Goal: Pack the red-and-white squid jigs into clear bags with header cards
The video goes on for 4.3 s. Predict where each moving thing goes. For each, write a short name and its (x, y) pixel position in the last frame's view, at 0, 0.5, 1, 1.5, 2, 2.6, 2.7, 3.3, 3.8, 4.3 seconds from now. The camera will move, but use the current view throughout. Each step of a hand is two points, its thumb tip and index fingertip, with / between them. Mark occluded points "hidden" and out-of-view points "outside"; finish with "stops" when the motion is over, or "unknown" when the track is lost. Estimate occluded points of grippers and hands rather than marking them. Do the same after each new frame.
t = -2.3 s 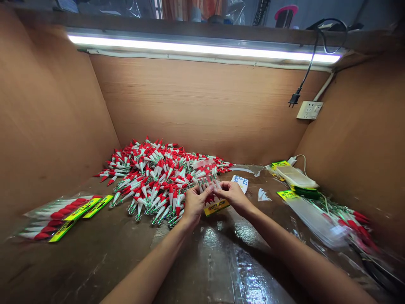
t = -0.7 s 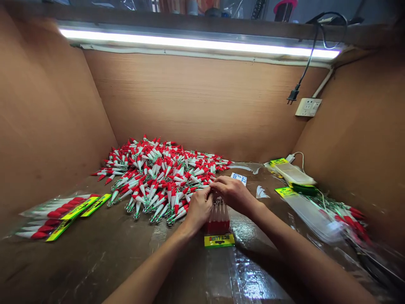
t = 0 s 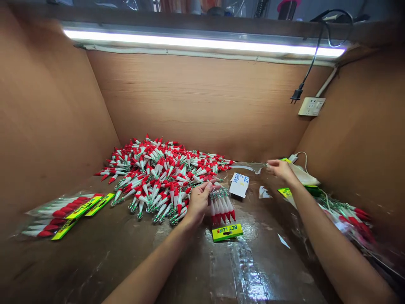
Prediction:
clear bag of squid jigs with yellow header: (223, 215) (227, 218) (234, 225) (237, 240) (231, 244) (233, 247) (233, 248) (234, 251) (235, 253) (227, 240)
left hand: (215, 182)/(218, 180) (220, 185)/(222, 184) (230, 191)/(231, 189) (235, 204)/(234, 208) (230, 212)/(230, 212) (236, 230)/(237, 214) (235, 230)/(237, 215) (232, 257)/(239, 225) (231, 231)/(228, 213) (229, 220)/(226, 214)
right hand: (266, 158)/(266, 157) (241, 178)/(240, 191) (251, 205)/(245, 199) (241, 207)/(240, 210) (242, 214)/(237, 214) (242, 216)/(236, 216) (243, 217)/(236, 216) (251, 223)/(244, 225) (245, 235)/(240, 220) (243, 218)/(247, 231)

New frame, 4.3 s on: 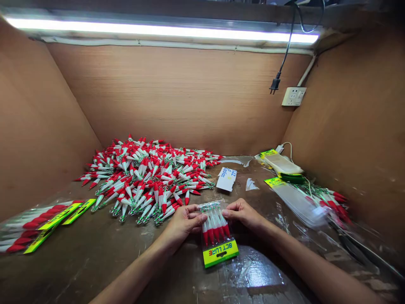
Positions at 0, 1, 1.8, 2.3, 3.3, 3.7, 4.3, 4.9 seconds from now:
clear bag of squid jigs with yellow header: (216, 234) (72, 188) stops
white card sleeve with blue lettering: (227, 179) (217, 197) (212, 220) (212, 221) (206, 222) (207, 222) (211, 222) (211, 221)
red-and-white squid jig: hidden hidden (174, 174) (185, 172) hidden hidden (205, 224) (205, 224)
red-and-white squid jig: hidden hidden hidden hidden hidden hidden (188, 166) (199, 165)
left hand: (210, 216)/(210, 211) (206, 228)/(195, 189) (199, 239)/(200, 210) (198, 241)/(201, 210) (199, 238)/(203, 205) (198, 244)/(201, 204) (200, 247)/(200, 202) (199, 250)/(200, 204)
right hand: (224, 213)/(230, 225) (224, 187)/(223, 185) (179, 177)/(180, 173) (188, 176)/(192, 176) (209, 222)/(209, 226) (207, 224)/(207, 228) (191, 170)/(189, 170) (202, 162)/(201, 162)

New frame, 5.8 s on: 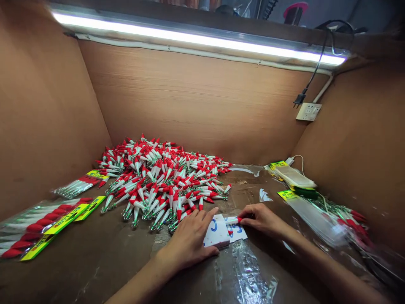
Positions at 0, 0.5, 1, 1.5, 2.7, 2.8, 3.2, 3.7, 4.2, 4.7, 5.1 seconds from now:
red-and-white squid jig: (232, 220) (233, 236) (236, 241) stops
red-and-white squid jig: hidden hidden (227, 185) (238, 205) (233, 235) stops
red-and-white squid jig: hidden hidden hidden hidden hidden hidden hidden hidden (183, 184) (178, 183) (226, 187)
left hand: (217, 252)/(219, 210) (218, 255)/(222, 210) (218, 257)/(221, 209) (215, 255)/(219, 210) (222, 245)/(219, 206) (223, 246)/(219, 206) (222, 245)/(219, 205) (221, 243)/(218, 205) (222, 244)/(219, 206) (222, 244)/(219, 207) (218, 250)/(218, 210)
right hand: (241, 221)/(239, 222) (233, 231)/(228, 234) (230, 187)/(229, 186) (246, 213)/(243, 213) (202, 173)/(202, 173) (202, 172)/(202, 173) (200, 171)/(200, 172) (200, 171)/(199, 173) (184, 182)/(185, 182) (181, 182)/(185, 180) (225, 185)/(223, 179)

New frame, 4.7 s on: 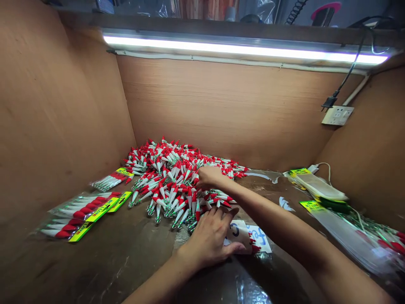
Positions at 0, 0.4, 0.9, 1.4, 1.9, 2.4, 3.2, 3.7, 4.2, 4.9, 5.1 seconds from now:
white card sleeve with blue lettering: (244, 238) (243, 236) (247, 234) (246, 236) (245, 237) (244, 238) (245, 240) (247, 238) (246, 237) (257, 243) (257, 243)
red-and-white squid jig: (197, 183) (246, 191) (248, 220) (252, 228) hidden hidden hidden hidden (258, 237) stops
red-and-white squid jig: hidden hidden hidden hidden hidden hidden (209, 188) (245, 169) (269, 223) (270, 230) (266, 230)
left hand: (243, 248)/(240, 210) (239, 254)/(238, 213) (237, 250)/(241, 218) (240, 258)/(243, 218) (241, 248)/(240, 214) (246, 253)/(243, 217) (244, 255)/(246, 223) (244, 257)/(249, 228) (234, 254)/(236, 226) (239, 256)/(246, 222) (239, 255)/(246, 222)
right hand: (199, 183)/(203, 181) (246, 189)/(242, 182) (257, 222)/(254, 220) (254, 223)/(250, 224) (210, 159)/(207, 160) (212, 184)/(206, 186) (213, 189)/(214, 191) (248, 170)/(245, 172) (280, 224)/(273, 222) (277, 228)/(273, 234) (271, 235)/(265, 232)

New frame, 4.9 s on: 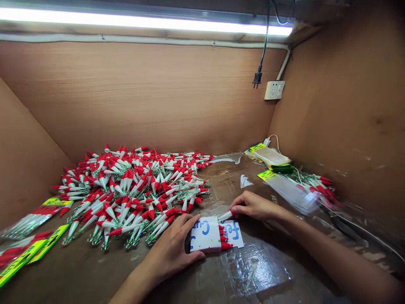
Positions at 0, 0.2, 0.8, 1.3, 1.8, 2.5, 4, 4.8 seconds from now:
white card sleeve with blue lettering: (212, 235) (212, 234) (215, 232) (213, 233) (211, 240) (211, 240) (273, 236) (237, 253)
clear bag with yellow header: hidden hidden (292, 191) (285, 187) (177, 240) (172, 263) (188, 235) (188, 250)
left hand: (198, 253)/(203, 217) (199, 252)/(202, 217) (204, 254)/(204, 217) (203, 247)/(203, 214) (193, 236)/(193, 209) (183, 233)/(182, 202) (190, 232)/(194, 232) (231, 288)/(219, 239)
right hand: (231, 212)/(231, 217) (227, 220)/(223, 218) (246, 190)/(245, 189) (271, 180)/(273, 180) (202, 224)/(201, 223) (203, 226)/(210, 228) (271, 243)/(271, 215) (251, 272)/(230, 224)

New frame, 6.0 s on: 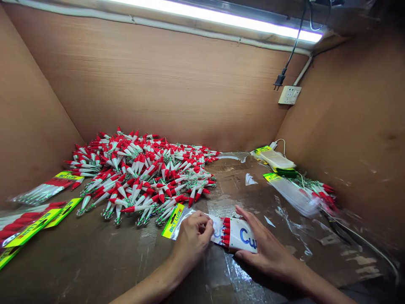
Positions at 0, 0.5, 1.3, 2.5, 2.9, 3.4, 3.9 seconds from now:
white card sleeve with blue lettering: (239, 234) (235, 235) (219, 228) hidden (189, 189) (237, 185) (265, 186)
clear bag with yellow header: (189, 225) (187, 231) (184, 234) hidden (198, 234) (196, 234) (207, 218)
left hand: (212, 222)/(213, 237) (226, 240)/(229, 244) (224, 253)/(226, 212) unknown
right hand: (244, 253)/(238, 209) (237, 254)/(224, 218) (218, 250)/(204, 217) (187, 191)/(183, 158) (190, 178)/(190, 156) (231, 172)/(234, 160) (211, 212)/(211, 214)

